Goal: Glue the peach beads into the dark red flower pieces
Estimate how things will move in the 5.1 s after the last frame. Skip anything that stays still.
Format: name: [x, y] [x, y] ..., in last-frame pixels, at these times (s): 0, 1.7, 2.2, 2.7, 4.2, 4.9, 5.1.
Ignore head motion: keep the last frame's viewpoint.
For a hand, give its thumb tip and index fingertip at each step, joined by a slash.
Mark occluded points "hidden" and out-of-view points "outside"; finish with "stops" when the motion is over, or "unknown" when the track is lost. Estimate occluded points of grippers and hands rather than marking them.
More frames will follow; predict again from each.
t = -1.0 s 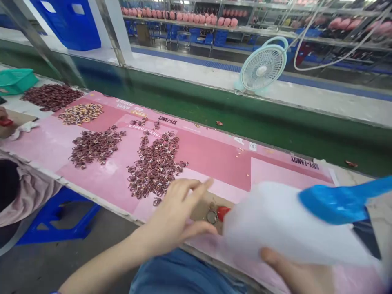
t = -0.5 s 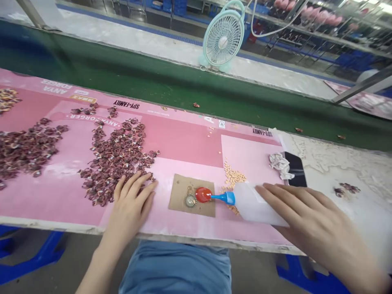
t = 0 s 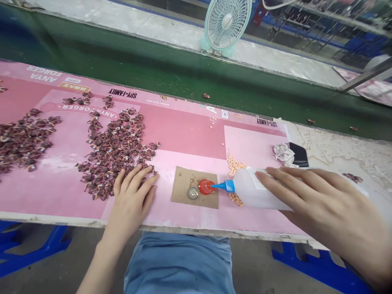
white glue bottle with blue nozzle: [273, 189] hidden [33, 72] stops
small bunch of dark red flower pieces: [89, 100] [89, 100] [103, 104] [156, 123] hidden hidden hidden
peach bead: hidden hidden hidden hidden [215, 223] [220, 192] [220, 188]

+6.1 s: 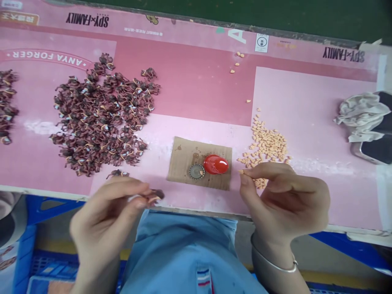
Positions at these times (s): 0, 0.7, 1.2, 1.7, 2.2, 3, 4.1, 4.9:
dark red flower piece: [147, 182] [199, 203] [199, 215] [199, 210] [226, 196] outside stops
peach bead: [241, 172] [216, 214] [209, 212] [204, 211] [220, 206] hidden hidden hidden
peach bead: hidden hidden hidden hidden hidden hidden [226, 200] [235, 175]
right hand: [240, 177]/[264, 197] [221, 209]/[258, 236] unknown

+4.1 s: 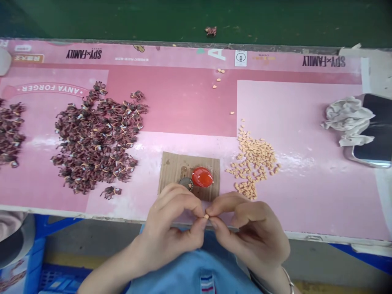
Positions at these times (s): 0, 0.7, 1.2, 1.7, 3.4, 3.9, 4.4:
dark red flower piece: [111, 193] [111, 193] [99, 190] [159, 213] [194, 21] stops
peach bead: [206, 216] [220, 189] [217, 180] [191, 228] hidden hidden hidden
peach bead: hidden hidden hidden hidden hidden [246, 189] [217, 180]
left hand: [202, 209]/[200, 220] [138, 201]/[140, 195] [160, 201]/[153, 178] [166, 215]/[175, 200] unknown
right hand: [211, 214]/[232, 233] [220, 195]/[239, 217] [220, 187]/[231, 204] [196, 216]/[187, 231] [268, 179]/[268, 183] [238, 197]/[254, 214] [221, 184]/[236, 213]

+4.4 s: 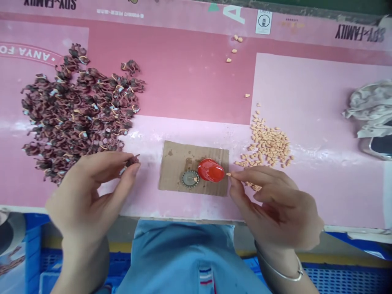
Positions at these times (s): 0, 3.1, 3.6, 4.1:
dark red flower piece: [132, 161] [222, 93] outside outside
peach bead: [228, 174] [212, 99] hidden hidden
left hand: [134, 167]/[125, 155] [205, 95]/[204, 85] unknown
right hand: [232, 178]/[253, 212] [302, 183]/[310, 187] [289, 169]/[301, 170] [281, 173]/[282, 171]

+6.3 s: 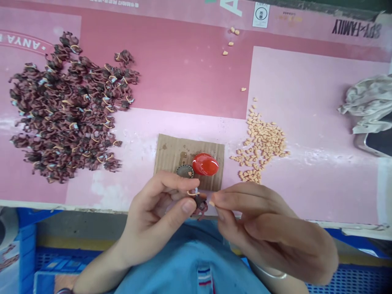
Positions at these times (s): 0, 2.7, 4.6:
dark red flower piece: [199, 202] outside outside
right hand: [209, 197]/[205, 211] [292, 173]/[288, 172] [203, 193]/[225, 222]

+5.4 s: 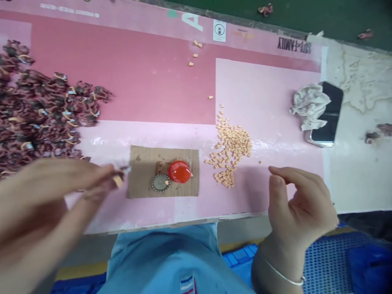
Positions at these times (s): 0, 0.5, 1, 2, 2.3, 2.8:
dark red flower piece: hidden hidden hidden hidden [156, 241] [154, 233]
peach bead: hidden hidden hidden [218, 242] [181, 256] [181, 244]

